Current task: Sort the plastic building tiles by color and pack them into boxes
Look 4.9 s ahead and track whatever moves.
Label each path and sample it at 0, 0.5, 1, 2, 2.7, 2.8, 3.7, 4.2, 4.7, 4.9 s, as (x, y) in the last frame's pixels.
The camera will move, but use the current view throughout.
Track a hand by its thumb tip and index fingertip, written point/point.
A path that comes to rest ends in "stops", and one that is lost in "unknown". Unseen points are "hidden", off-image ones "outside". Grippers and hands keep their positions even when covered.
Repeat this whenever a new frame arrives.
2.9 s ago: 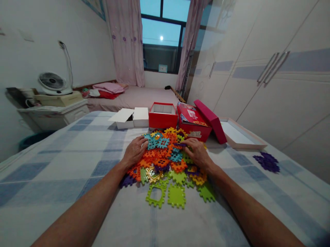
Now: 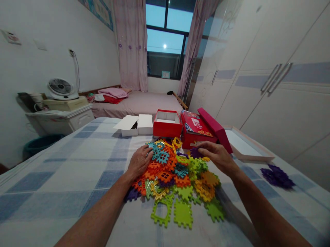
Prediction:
purple plastic tile: (196, 153) (189, 147) (211, 148) (289, 185) hidden hidden hidden hidden hidden hidden
purple plastic tile: hidden hidden hidden hidden (170, 142) (170, 142) (251, 164) hidden hidden hidden
right hand: (197, 150)/(195, 149) (185, 152)/(186, 152) (209, 148)/(208, 147) (182, 143)/(177, 140) (171, 146)/(169, 142) (170, 145)/(168, 143) (254, 159)/(253, 162) (185, 145)/(180, 145) (156, 143)/(155, 140) (159, 143)/(158, 142)

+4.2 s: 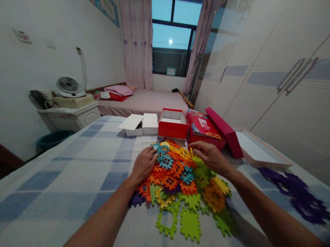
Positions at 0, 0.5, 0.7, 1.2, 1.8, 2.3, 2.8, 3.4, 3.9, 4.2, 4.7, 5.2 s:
purple plastic tile: hidden hidden hidden (164, 144) (171, 140) (201, 167) (224, 163) (230, 173) (217, 183) (266, 176) hidden hidden
small purple tile: hidden hidden hidden hidden hidden hidden hidden (168, 143) (214, 173) hidden hidden hidden
left hand: (157, 154)/(158, 152) (157, 154)/(158, 152) (157, 154)/(158, 152) (157, 154)/(158, 152) (157, 154)/(158, 152) (168, 160)/(170, 155) (172, 143)/(171, 144) (167, 141)/(169, 141) (218, 173)/(215, 174) (187, 169)/(187, 164) (170, 161)/(171, 159) (152, 151)/(154, 148)
right hand: (194, 149)/(187, 148) (162, 144)/(160, 141) (165, 145)/(163, 143) (166, 144)/(161, 142) (173, 136)/(170, 135) (200, 161)/(197, 163) (221, 155)/(217, 152) (233, 167)/(229, 161) (221, 177)/(216, 171) (275, 174)/(270, 168) (223, 169)/(217, 161) (192, 160)/(190, 158)

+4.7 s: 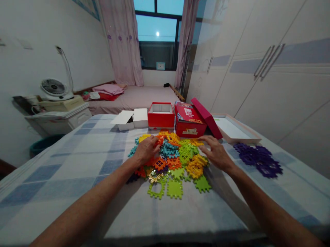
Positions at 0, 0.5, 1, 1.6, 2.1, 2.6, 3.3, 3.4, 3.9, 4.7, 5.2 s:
purple lattice tile: hidden hidden hidden hidden (169, 139) (238, 146) hidden hidden hidden hidden hidden
purple window tile: (162, 170) (162, 170) (162, 170) (162, 170) (162, 170) (162, 170) (162, 161) (162, 159) (163, 173) (164, 164) (156, 156)
left hand: (159, 145)/(160, 145) (142, 139)/(144, 137) (136, 139)/(138, 137) (140, 141)/(141, 137) (140, 139)/(142, 138) (165, 172)/(168, 161) (147, 143)/(150, 141) (144, 141)/(148, 139) (136, 139)/(139, 135) stops
right hand: (201, 145)/(197, 140) (177, 143)/(176, 142) (163, 150)/(162, 145) (157, 146)/(159, 140) (171, 145)/(168, 131) (234, 147)/(238, 140) (162, 166)/(161, 158) (162, 164)/(161, 158) (165, 162)/(164, 160) (167, 163)/(164, 163) (159, 156)/(157, 154)

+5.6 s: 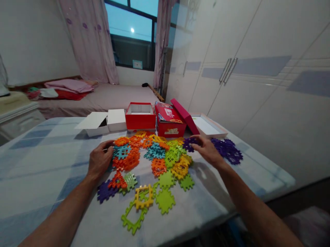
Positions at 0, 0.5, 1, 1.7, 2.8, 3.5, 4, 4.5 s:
left hand: (112, 147)/(114, 142) (106, 145)/(110, 140) (102, 144)/(107, 140) (103, 144)/(107, 141) (181, 164)/(179, 156) (135, 155)/(136, 156) (139, 154)/(142, 146) (118, 143)/(125, 141)
right hand: (192, 145)/(189, 138) (193, 141)/(192, 135) (128, 180)/(127, 181) (101, 204)/(104, 184) (199, 148)/(195, 143) (194, 147)/(190, 144) (159, 154)/(152, 143) (150, 157)/(149, 146)

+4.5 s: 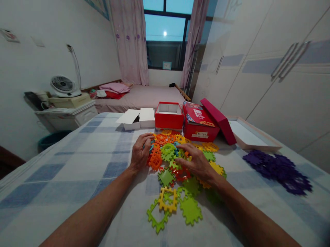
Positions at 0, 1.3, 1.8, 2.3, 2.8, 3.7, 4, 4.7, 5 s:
bunch of green tiles: (170, 153) (167, 147) (179, 136) (249, 166) (243, 171) (235, 161) stops
small green tile: hidden hidden hidden (209, 156) (209, 156) (208, 155) (200, 145) hidden hidden
green window tile: hidden hidden (167, 151) (167, 151) (167, 151) (167, 151) (167, 151) (166, 146) (194, 138)
right hand: (178, 159)/(177, 147) (173, 149)/(166, 140) (181, 138)/(178, 134) (247, 164)/(241, 159) (251, 158)/(241, 156) (207, 158)/(210, 151) (198, 151)/(199, 141) (169, 149)/(168, 149) (198, 139)/(198, 142)

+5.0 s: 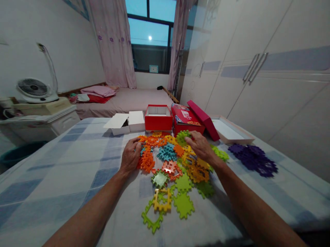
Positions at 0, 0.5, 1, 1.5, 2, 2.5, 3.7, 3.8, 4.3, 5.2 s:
green plastic tile: hidden hidden (212, 167) (219, 155) hidden hidden hidden hidden hidden hidden
lime green frame tile: hidden hidden hidden (185, 162) (185, 162) (185, 162) (187, 151) (200, 157) hidden hidden
solid green square tile: (205, 189) (205, 189) (205, 189) (205, 189) (205, 189) (205, 189) (205, 189) (205, 189) (201, 194) (216, 155)
right hand: (187, 138)/(187, 141) (222, 149)/(223, 144) (209, 171)/(207, 163) (220, 159)/(222, 152) (198, 148)/(194, 144) (187, 163)/(189, 157) (194, 152)/(193, 150) (203, 157)/(202, 156) (205, 189)/(204, 187) (211, 148)/(208, 143)

